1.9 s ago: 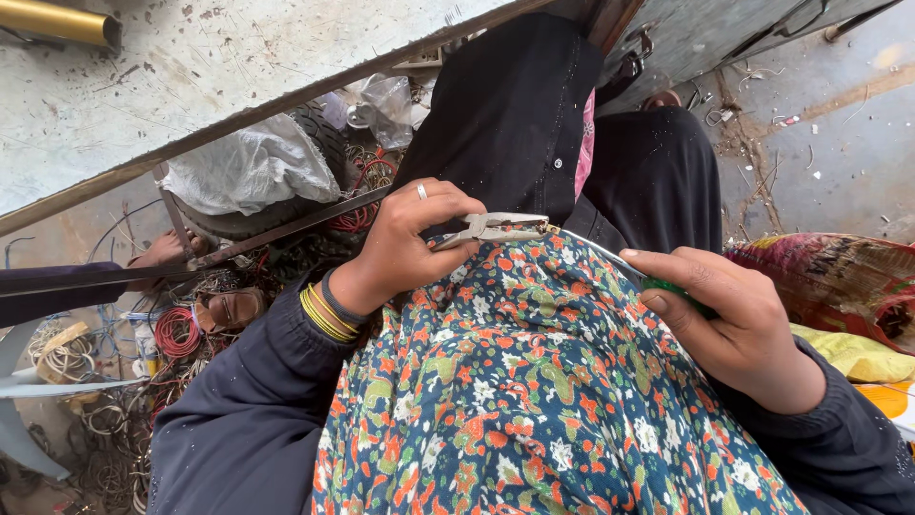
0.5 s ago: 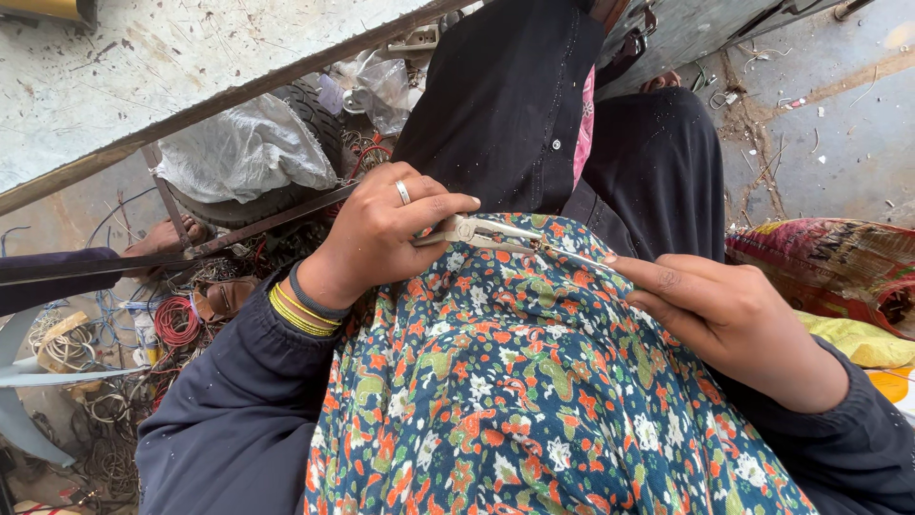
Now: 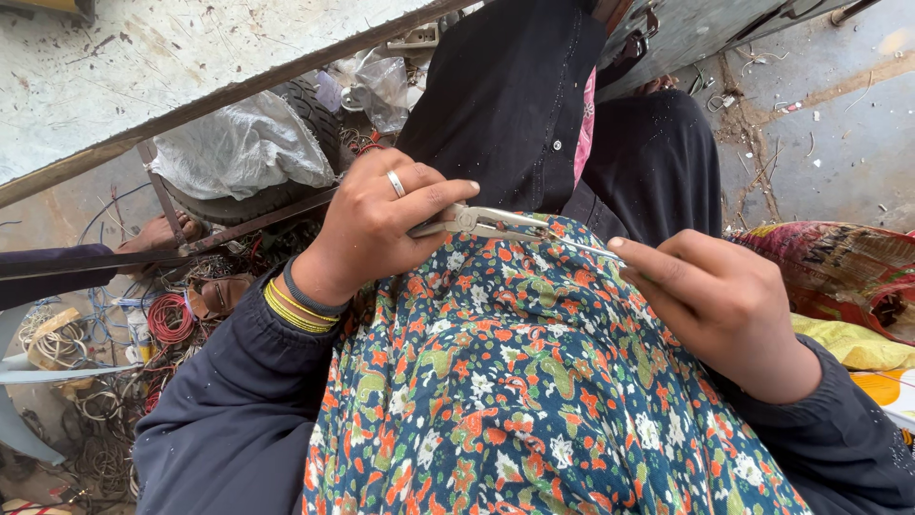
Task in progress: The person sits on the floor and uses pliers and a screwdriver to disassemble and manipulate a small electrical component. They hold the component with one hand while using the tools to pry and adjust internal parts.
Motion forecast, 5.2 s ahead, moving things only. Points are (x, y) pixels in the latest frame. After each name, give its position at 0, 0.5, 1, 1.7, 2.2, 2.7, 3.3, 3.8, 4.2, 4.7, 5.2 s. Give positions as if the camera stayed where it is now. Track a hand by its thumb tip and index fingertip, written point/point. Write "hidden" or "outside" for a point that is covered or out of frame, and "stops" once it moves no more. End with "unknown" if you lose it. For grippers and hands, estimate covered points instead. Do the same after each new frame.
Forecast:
metal long-nose pliers: (466, 220) (479, 235) (490, 241) (501, 257) (492, 249) (491, 256) (492, 258) (499, 255) (487, 242) (492, 240) (502, 253)
green-handled screwdriver: (620, 259) (652, 281) (656, 294) (660, 310) (658, 313) (660, 320) (653, 322) (654, 317) (653, 304) (650, 289) (667, 288)
small brass electrical component: (545, 233) (566, 254) (568, 247) (565, 262) (561, 267) (550, 273) (548, 275) (559, 273) (560, 261) (568, 257) (579, 262)
left hand: (446, 218)/(473, 190) (445, 208)/(486, 186) (470, 250)/(496, 221) (501, 277)/(519, 245) (475, 256)/(508, 223) (483, 267)/(513, 239) (484, 272)/(514, 244) (485, 265)/(516, 237) (467, 248)/(499, 217) (475, 250)/(501, 222) (484, 258)/(504, 238)
right hand: (632, 279)/(618, 241) (660, 297)/(638, 273) (679, 317)/(645, 283) (681, 344)/(654, 288) (691, 330)/(649, 296) (695, 336)/(650, 309) (688, 338)/(644, 308) (681, 329)/(642, 304) (681, 320)/(648, 293) (687, 325)/(658, 282) (688, 301)/(660, 282)

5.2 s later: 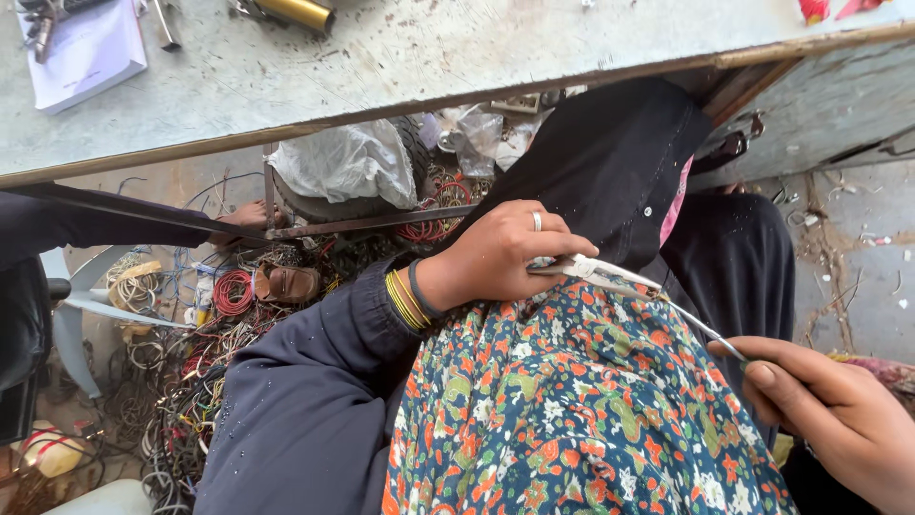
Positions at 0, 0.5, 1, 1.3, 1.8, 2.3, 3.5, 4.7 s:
metal long-nose pliers: (585, 269) (586, 275) (560, 262) (556, 273) (562, 266) (570, 271) (595, 274) (598, 272)
green-handled screwdriver: (735, 352) (716, 339) (782, 342) (759, 352) (719, 346) (713, 334) (731, 315) (740, 308)
small brass electrical component: (656, 293) (653, 297) (613, 262) (601, 275) (612, 272) (629, 284) (662, 274) (669, 270)
left hand: (566, 271)/(591, 256) (565, 281)/(586, 264) (568, 289)/(585, 271) (566, 304)/(585, 292) (571, 293)/(590, 279) (568, 291)/(590, 268) (587, 292)/(592, 279) (586, 293)/(595, 284)
right hand: (755, 368)/(728, 344) (726, 375)/(720, 326) (779, 365)/(793, 319) (756, 379)/(762, 323) (728, 390)/(724, 327) (720, 376)/(718, 314) (741, 339)/(730, 305) (740, 333)/(732, 294)

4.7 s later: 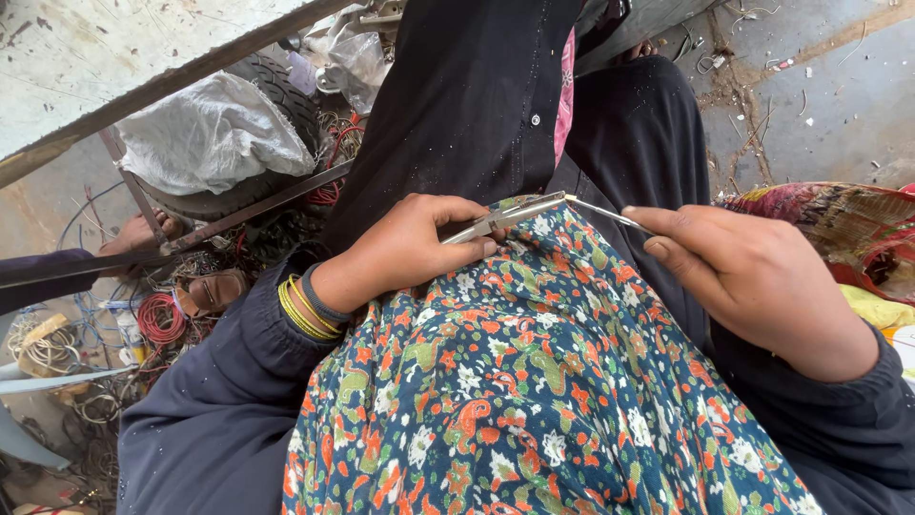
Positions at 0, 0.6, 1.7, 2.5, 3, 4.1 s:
metal long-nose pliers: (497, 220) (506, 228) (515, 241) stops
green-handled screwdriver: (643, 229) (674, 232) (647, 244) (651, 238) (644, 240) (644, 250)
small brass electrical component: (569, 197) (583, 207) (598, 235) stops
left hand: (490, 248)/(499, 233) (501, 256)/(505, 230) (508, 260)/(513, 232) stops
right hand: (648, 255)/(632, 214) (647, 236)/(656, 220) (609, 243)/(611, 231) (615, 237)/(615, 220) (607, 236)/(612, 225) (609, 247)/(613, 232)

